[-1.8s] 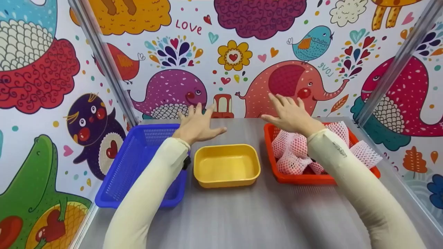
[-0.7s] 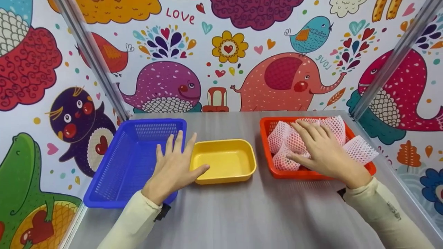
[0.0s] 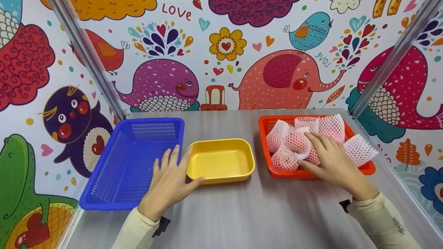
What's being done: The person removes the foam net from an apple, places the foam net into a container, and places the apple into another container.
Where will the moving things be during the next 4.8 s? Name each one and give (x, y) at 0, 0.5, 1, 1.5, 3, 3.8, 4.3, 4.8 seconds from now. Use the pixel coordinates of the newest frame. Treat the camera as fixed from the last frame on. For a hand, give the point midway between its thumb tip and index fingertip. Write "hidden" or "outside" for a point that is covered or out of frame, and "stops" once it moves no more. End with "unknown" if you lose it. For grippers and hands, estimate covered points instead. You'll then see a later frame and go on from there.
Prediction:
red apple: (298, 142) (298, 142) (295, 139) (295, 140) (257, 175) (235, 208) stops
white foam net: (298, 140) (298, 140) (293, 137) (293, 138) (259, 174) (236, 208) stops
right hand: (301, 152) (302, 136) (293, 140) (293, 139) (257, 180) (235, 214) (235, 210) (236, 209)

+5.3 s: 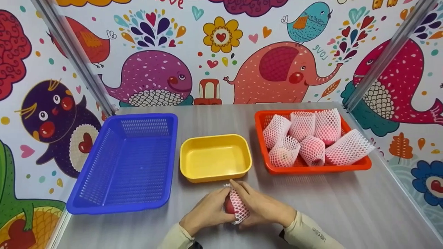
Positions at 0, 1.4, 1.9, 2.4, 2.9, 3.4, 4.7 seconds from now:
red apple: (235, 205) (229, 199) (228, 197) (222, 197) (221, 198) (221, 200) (221, 202)
white foam net: (239, 205) (248, 200) (254, 200) (267, 187) (263, 185) (242, 169) (229, 157)
left hand: (236, 206) (230, 203) (228, 202) (222, 201) (220, 203) stops
right hand: (235, 206) (262, 201) (269, 202) (287, 195) (286, 189) (263, 172) (243, 159)

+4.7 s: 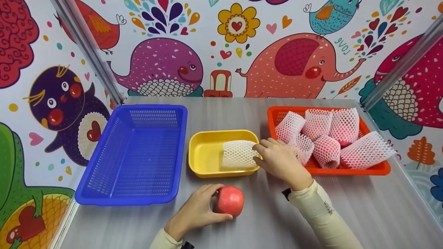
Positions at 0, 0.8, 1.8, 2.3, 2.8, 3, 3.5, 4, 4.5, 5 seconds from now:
red apple: (230, 201) (229, 200) (176, 131) (172, 123) (171, 131) stops
left hand: (229, 204) (228, 202) (176, 134) (171, 126) (169, 134) (170, 132) (186, 140) (208, 175) (219, 198) (222, 200)
right hand: (254, 157) (260, 165) (260, 192) (262, 196) (263, 199) (262, 200) (261, 202) (260, 200) (259, 201) (286, 175)

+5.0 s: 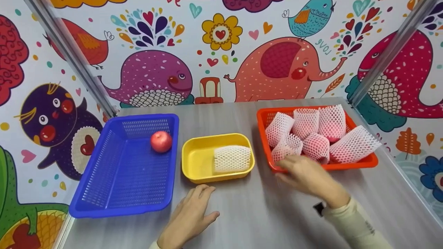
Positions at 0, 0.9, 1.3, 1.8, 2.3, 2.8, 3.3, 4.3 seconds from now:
red apple: (316, 147) (314, 144) (313, 142) (321, 139) (290, 165) (255, 187) (236, 208) (236, 210)
white foam net: (316, 148) (311, 143) (311, 142) (318, 140) (286, 163) (251, 187) (233, 208) (235, 209)
left hand: (217, 204) (219, 207) (219, 210) (218, 211) (218, 210) (214, 210) (214, 213) (222, 213)
right hand: (277, 174) (312, 147) (312, 146) (318, 142) (288, 169) (255, 192) (237, 213) (238, 215)

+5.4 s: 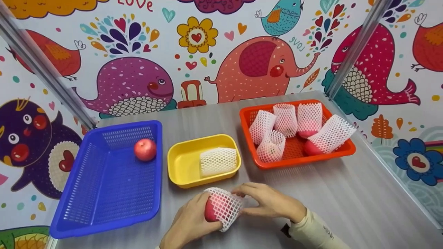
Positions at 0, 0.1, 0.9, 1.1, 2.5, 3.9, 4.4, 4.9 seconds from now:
red apple: (218, 209) (218, 209) (214, 225) (205, 229) (193, 224) (124, 176) (125, 177) (112, 177)
white foam net: (224, 207) (225, 207) (237, 203) (244, 194) (199, 164) stops
left hand: (218, 211) (218, 212) (217, 228) (209, 228) (197, 225) (123, 181) (125, 171) (155, 180)
right hand: (235, 206) (238, 206) (255, 193) (260, 184) (225, 174) (251, 191) stops

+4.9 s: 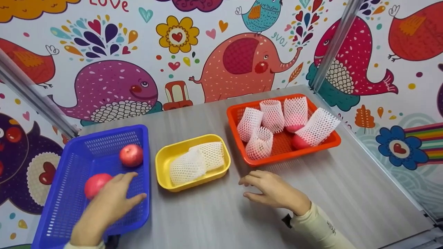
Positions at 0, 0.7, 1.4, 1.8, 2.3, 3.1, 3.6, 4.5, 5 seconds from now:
red apple: (302, 140) (302, 140) (302, 140) (300, 140) (298, 138) (247, 162) (222, 194) (210, 209) (209, 210)
white foam net: (318, 127) (318, 127) (318, 127) (319, 123) (317, 124) (256, 145) (235, 175) (219, 206) (219, 206)
left hand: (143, 187) (182, 216) (186, 222) (188, 224) (188, 224) (192, 223) (199, 226) (206, 215) (207, 214)
right hand: (242, 193) (241, 192) (292, 136) (295, 144) (293, 141) (243, 165) (217, 197) (212, 208) (215, 206)

